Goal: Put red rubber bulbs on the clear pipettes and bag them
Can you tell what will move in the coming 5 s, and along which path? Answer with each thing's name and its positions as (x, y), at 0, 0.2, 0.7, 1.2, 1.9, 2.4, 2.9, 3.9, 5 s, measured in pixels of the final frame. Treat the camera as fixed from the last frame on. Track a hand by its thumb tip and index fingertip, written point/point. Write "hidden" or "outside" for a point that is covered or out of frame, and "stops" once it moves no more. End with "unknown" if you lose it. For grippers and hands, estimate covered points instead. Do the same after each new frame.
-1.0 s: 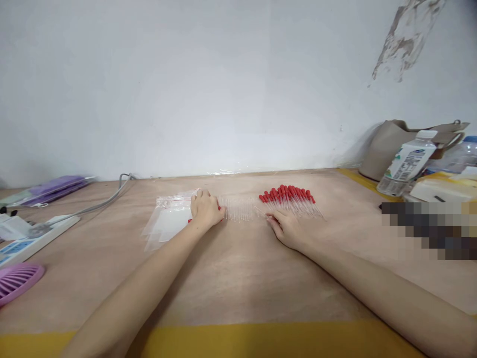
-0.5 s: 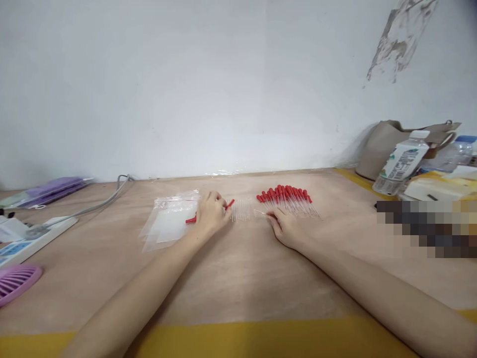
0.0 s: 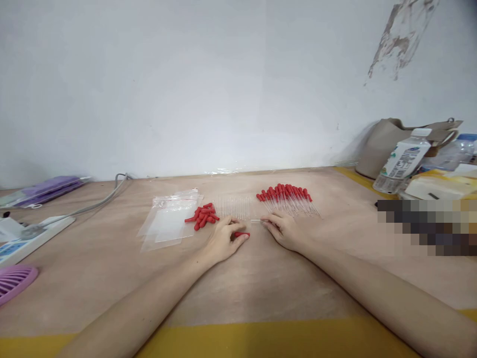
red rubber bulb: (241, 235) (242, 230) (241, 228) (241, 234) (237, 236) (236, 238) (236, 233) (267, 194) hidden
clear pipette: (260, 221) (259, 224) (256, 228) (256, 233) (255, 234) (254, 236) (252, 232) (272, 204) hidden
left hand: (247, 235)/(248, 230) (245, 231)/(248, 231) (242, 228)/(245, 230) (245, 234)/(249, 237) (244, 239)/(246, 239) (245, 240)/(247, 240) (243, 235)/(246, 233) (240, 234)/(241, 234) (199, 207)/(199, 205)
right hand: (267, 223)/(260, 222) (265, 225)/(260, 224) (262, 231)/(256, 230) (261, 234)/(254, 236) (263, 234)/(257, 236) (255, 237)/(254, 240) (252, 233)/(253, 239) (263, 199)/(270, 204) (274, 215)/(267, 208)

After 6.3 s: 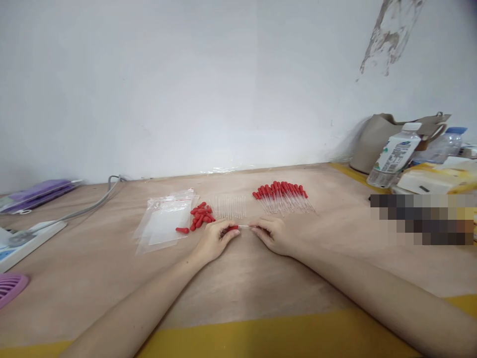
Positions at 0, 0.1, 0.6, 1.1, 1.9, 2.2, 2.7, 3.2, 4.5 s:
right hand: (255, 229)/(247, 227) (255, 230)/(247, 229) (257, 229)/(248, 230) (255, 233)/(247, 235) (258, 229)/(254, 232) (255, 234)/(252, 236) (250, 233)/(251, 239) (255, 232)/(258, 238) (254, 233)/(258, 239)

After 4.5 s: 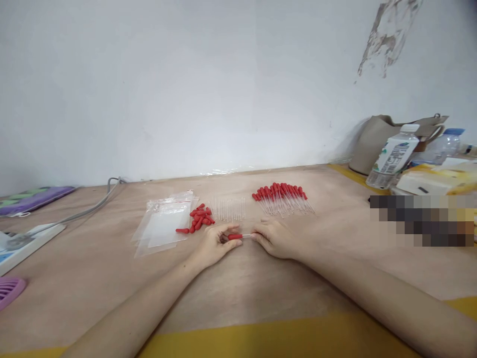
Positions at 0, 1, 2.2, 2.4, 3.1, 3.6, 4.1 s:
clear pipette: (250, 236) (273, 203) hidden hidden hidden hidden hidden
red rubber bulb: (183, 231) (183, 231) (188, 220) (221, 222) (233, 234) (235, 235) (240, 242)
clear pipette: hidden hidden (254, 196) (261, 207) (251, 233) (252, 235) (253, 239)
left hand: (241, 240)/(241, 226) (238, 240)/(240, 236) (190, 223)/(188, 224) (227, 227)/(225, 215) (240, 236)/(243, 232) (242, 239)/(241, 236) (244, 246)/(246, 246)
right hand: (254, 235)/(258, 241) (270, 194)/(277, 201) (258, 202)/(257, 200) (267, 214)/(259, 207) (259, 237)/(251, 235) (258, 238)/(250, 237) (262, 238)/(249, 239)

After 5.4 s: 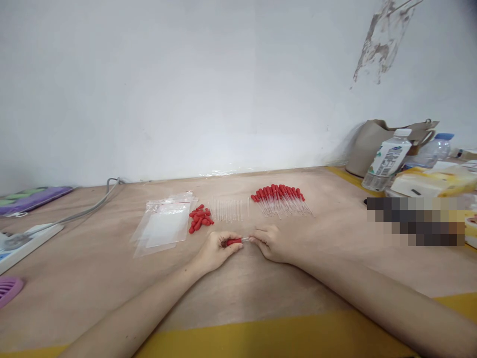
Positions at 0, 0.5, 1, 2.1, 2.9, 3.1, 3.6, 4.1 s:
red rubber bulb: (234, 242) (233, 239) (257, 193) hidden hidden hidden hidden hidden
clear pipette: (250, 239) (249, 238) (263, 205) hidden hidden hidden hidden hidden
red rubber bulb: hidden hidden hidden hidden (192, 212) (224, 216) (237, 236) (235, 228)
clear pipette: hidden hidden hidden hidden (257, 215) (259, 216) (257, 220) (252, 228)
left hand: (242, 245)/(244, 242) (240, 242)/(242, 238) (237, 238)/(236, 231) (232, 234)/(232, 234) (200, 208)/(198, 209) (219, 218)/(219, 217) (241, 238)/(244, 237) (237, 231)/(240, 232)
right hand: (252, 238)/(251, 243) (249, 238)/(251, 244) (261, 197)/(265, 203) (247, 206)/(249, 207) (266, 221)/(259, 217) (267, 221)/(259, 218) (264, 225)/(259, 226) (260, 231)/(255, 233)

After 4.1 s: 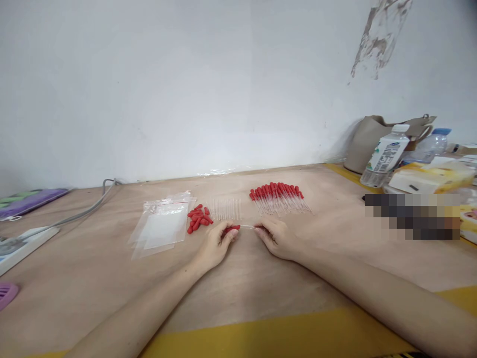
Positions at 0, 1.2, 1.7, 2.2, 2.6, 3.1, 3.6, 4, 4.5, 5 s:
red rubber bulb: (233, 228) (235, 236) (235, 241) (235, 239) (235, 239) (260, 186) hidden hidden hidden hidden
clear pipette: (251, 227) (251, 234) (252, 239) (251, 237) (251, 239) (266, 198) hidden hidden hidden hidden
clear pipette: hidden hidden hidden hidden hidden hidden (240, 209) (239, 209) (245, 199) (258, 219)
left hand: (236, 230)/(238, 231) (242, 239)/(244, 240) (244, 244)/(246, 244) (242, 243)/(244, 238) (241, 243)/(243, 238) (239, 241)/(239, 235) (238, 241)/(240, 235) (238, 241)/(240, 236) (209, 211)/(208, 214) unknown
right hand: (259, 230)/(254, 232) (259, 234)/(253, 236) (254, 239)/(255, 245) (250, 237)/(255, 245) (253, 239)/(255, 242) (264, 195)/(267, 202) (255, 198)/(263, 201) (241, 205)/(247, 204) (250, 204)/(252, 203) (263, 221)/(263, 224)

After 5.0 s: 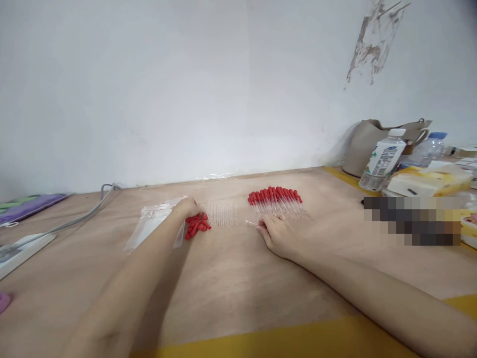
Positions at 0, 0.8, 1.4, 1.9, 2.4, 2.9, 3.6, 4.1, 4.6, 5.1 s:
red rubber bulb: hidden (231, 236) (231, 232) (231, 235) (233, 242) (233, 240) (233, 243) (242, 224) (264, 195) hidden
clear pipette: (256, 225) (252, 231) (247, 233) (246, 239) (249, 240) (249, 238) (249, 241) (257, 228) (267, 206) hidden
right hand: (262, 226)/(262, 229) (258, 233)/(253, 232) (253, 236)/(250, 235) (252, 241)/(248, 243) (255, 239)/(252, 241) (255, 238)/(254, 241) (249, 239)/(254, 249) (259, 227)/(259, 231) (263, 200)/(266, 205) (243, 206)/(247, 207)

